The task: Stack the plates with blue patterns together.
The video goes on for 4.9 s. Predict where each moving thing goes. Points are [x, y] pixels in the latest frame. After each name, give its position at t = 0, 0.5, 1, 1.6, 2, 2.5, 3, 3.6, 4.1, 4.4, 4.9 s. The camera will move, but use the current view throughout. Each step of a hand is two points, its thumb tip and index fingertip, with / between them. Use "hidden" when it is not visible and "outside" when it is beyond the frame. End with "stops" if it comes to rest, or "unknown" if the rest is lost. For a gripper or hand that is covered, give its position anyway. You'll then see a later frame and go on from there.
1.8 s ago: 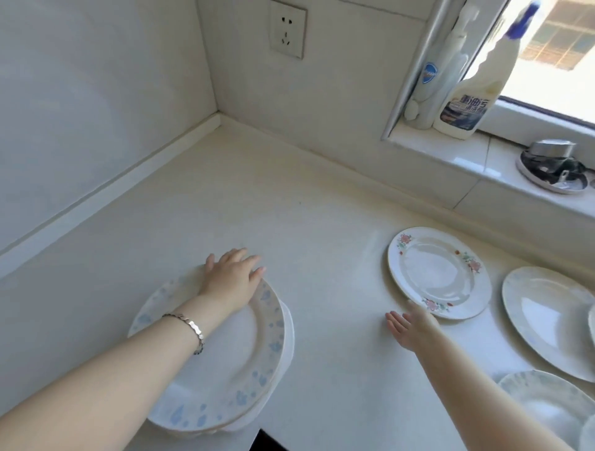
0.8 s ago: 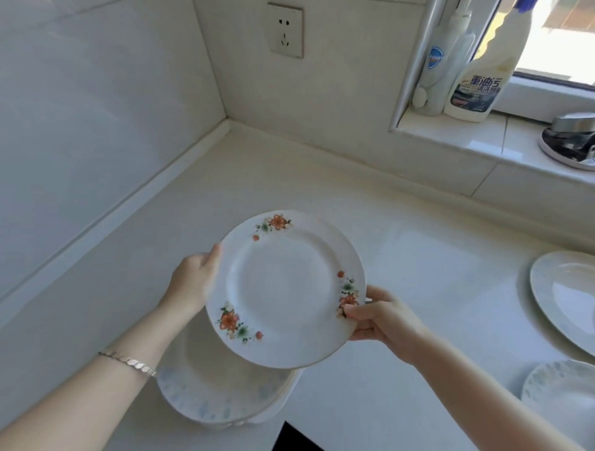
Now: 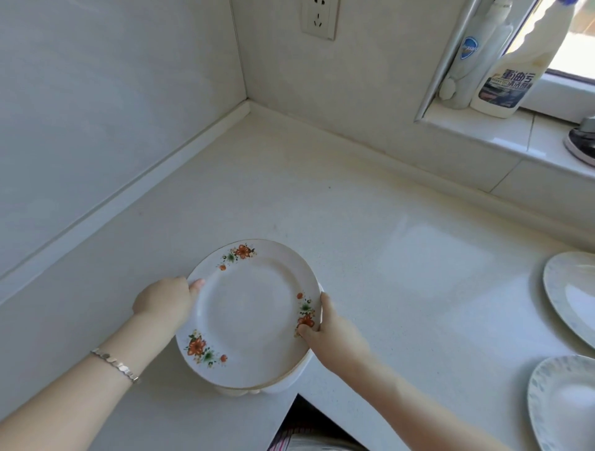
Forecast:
white plate with orange flowers: [249, 313] [249, 311] [249, 312] [270, 310] [270, 310] [270, 310] [270, 310] [270, 310] [270, 310] [270, 310] hidden
white plate with grey-blue leafy rim: [569, 407] [569, 407] [569, 407] [569, 407] [569, 407] [542, 417] [538, 415] [453, 348] [254, 297] [244, 305] [245, 315]
white plate with blue floral rim: outside outside outside outside outside outside outside [560, 372] [366, 284] [335, 283] [329, 283]
left hand: [199, 270]/[180, 286] [182, 281]/[211, 284] [211, 232]/[228, 242] [339, 243]/[334, 252] [536, 374]/[535, 387] [547, 382]/[522, 363] [528, 398]/[544, 408] [412, 313]/[425, 322] [189, 287]/[192, 294] [181, 295]/[185, 299] [199, 281]/[176, 284]
right hand: [302, 323]/[314, 296] [306, 283]/[300, 273] [306, 286]/[305, 282] [381, 319]/[375, 317] outside outside outside outside [420, 291]/[401, 292] [383, 279]/[374, 283] [378, 272]/[370, 278]

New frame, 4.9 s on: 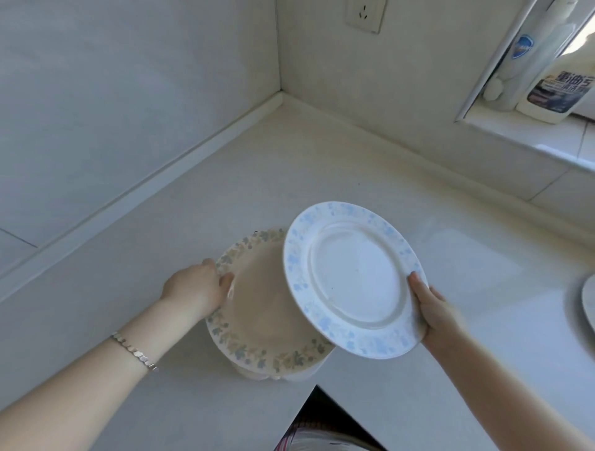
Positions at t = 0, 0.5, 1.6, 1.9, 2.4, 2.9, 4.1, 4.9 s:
white plate with blue floral rim: [356, 279] [348, 284] [276, 297] [280, 297] [280, 357] stops
white plate with pink flowers: outside outside outside outside outside outside outside [322, 254]
white plate with grey-blue leafy rim: outside outside outside outside outside outside outside [466, 253]
left hand: [229, 266]/[206, 267] [210, 272]/[216, 256] [209, 271]/[221, 257] [240, 252]/[237, 233] [527, 317]/[547, 332] outside outside [273, 282]/[277, 270]
right hand: [409, 272]/[399, 278] [399, 275]/[391, 281] [333, 268]/[331, 257] [342, 269]/[332, 274] outside/[586, 390] outside outside [481, 309]/[485, 296]

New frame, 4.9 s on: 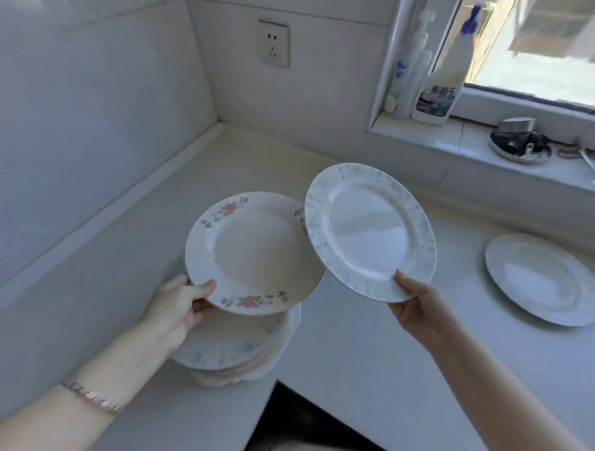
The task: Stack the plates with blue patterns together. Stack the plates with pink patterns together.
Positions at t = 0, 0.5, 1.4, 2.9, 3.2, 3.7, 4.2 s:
white plate with pink flowers: [256, 253] [218, 292] [203, 316] hidden hidden hidden hidden
white plate with grey-blue leafy rim: [370, 232] [309, 232] [258, 269] [220, 295] [224, 307] stops
left hand: [215, 285]/[216, 273] [176, 320]/[178, 309] [153, 299]/[155, 280] [160, 294]/[166, 274] [248, 248]/[255, 239] [481, 303]/[496, 309] [531, 298]/[513, 295]
right hand: [388, 274]/[387, 264] [331, 264]/[328, 248] [298, 285]/[293, 282] [280, 256]/[269, 256] [325, 274]/[320, 277] [581, 364]/[569, 356] outside

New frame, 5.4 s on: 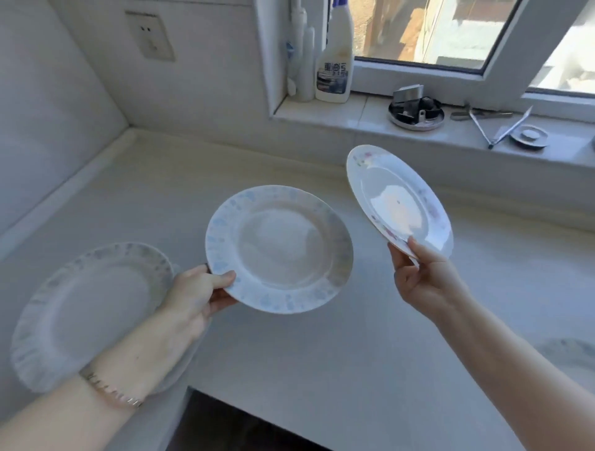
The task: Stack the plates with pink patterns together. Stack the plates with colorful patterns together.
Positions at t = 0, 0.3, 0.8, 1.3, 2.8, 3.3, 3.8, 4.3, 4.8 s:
white plate with blue floral rim: [279, 249] [174, 263] [132, 307] [137, 308] hidden hidden hidden hidden hidden
white plate with pink flowers: [400, 205] [247, 211] [170, 220] [157, 225] [87, 312] stops
white plate with blue floral rim: [567, 361] [567, 361] [567, 361] [567, 361] [567, 361] [567, 361] [567, 361] [567, 361] outside
left hand: [235, 276]/[238, 267] [94, 305]/[94, 294] [33, 356]/[34, 344] [27, 336]/outside [2, 294]/[36, 282] [27, 290]/[49, 275] [286, 269]/[291, 276] [488, 387]/[491, 380] [558, 385]/[558, 384]
right hand: [415, 245]/[399, 229] [246, 253]/[267, 230] [170, 254]/[199, 241] [185, 254]/[181, 247] [154, 248]/[171, 242] [163, 258]/[161, 250] [345, 299]/[337, 297] outside outside

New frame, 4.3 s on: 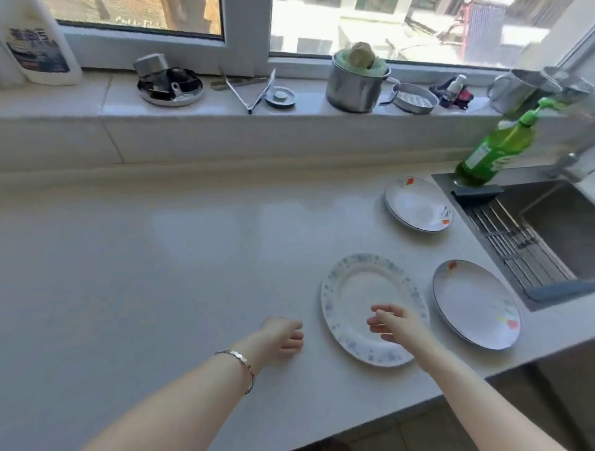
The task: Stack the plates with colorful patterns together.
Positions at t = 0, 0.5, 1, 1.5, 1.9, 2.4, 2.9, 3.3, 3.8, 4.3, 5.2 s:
white plate with blue floral rim: [374, 310] [371, 303] [334, 265] [139, 266] outside outside outside outside outside stops
dark-rimmed plate with orange tulips: [476, 304] [476, 304] [471, 300] [283, 223] outside outside outside outside outside outside outside
left hand: [297, 330]/[294, 325] [340, 300]/[342, 297] [297, 272]/[306, 268] [62, 290]/[69, 284] outside unknown
right hand: [376, 312]/[367, 310] [461, 322]/[445, 339] [452, 324]/[451, 324] [285, 263]/[280, 265] [9, 314]/outside outside outside outside outside outside outside

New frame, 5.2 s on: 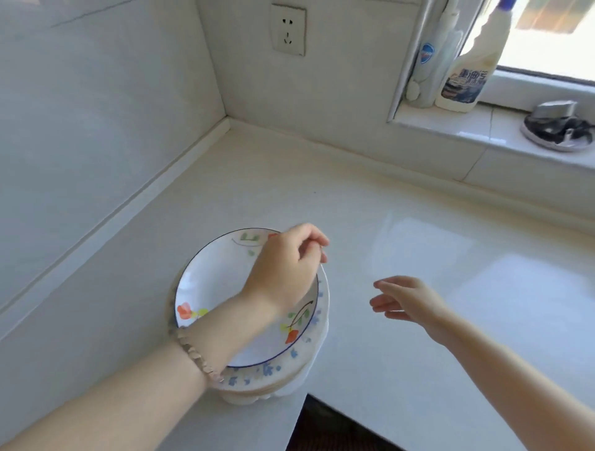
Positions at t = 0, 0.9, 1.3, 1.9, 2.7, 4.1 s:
white plate with blue floral rim: [265, 370] [265, 370] [265, 370] [265, 370] [265, 370] [270, 359]
dark-rimmed plate with orange tulips: outside outside outside outside [301, 267] [257, 287]
stack of patterned plates: [256, 339] [256, 339] [256, 339] [256, 339] [256, 339] [262, 325]
left hand: [312, 241]/[330, 249] outside outside outside [217, 241]/[213, 285] [168, 354]/[203, 367]
right hand: [376, 285]/[369, 287] outside outside outside [362, 267]/[351, 249] [326, 290]/[318, 318]

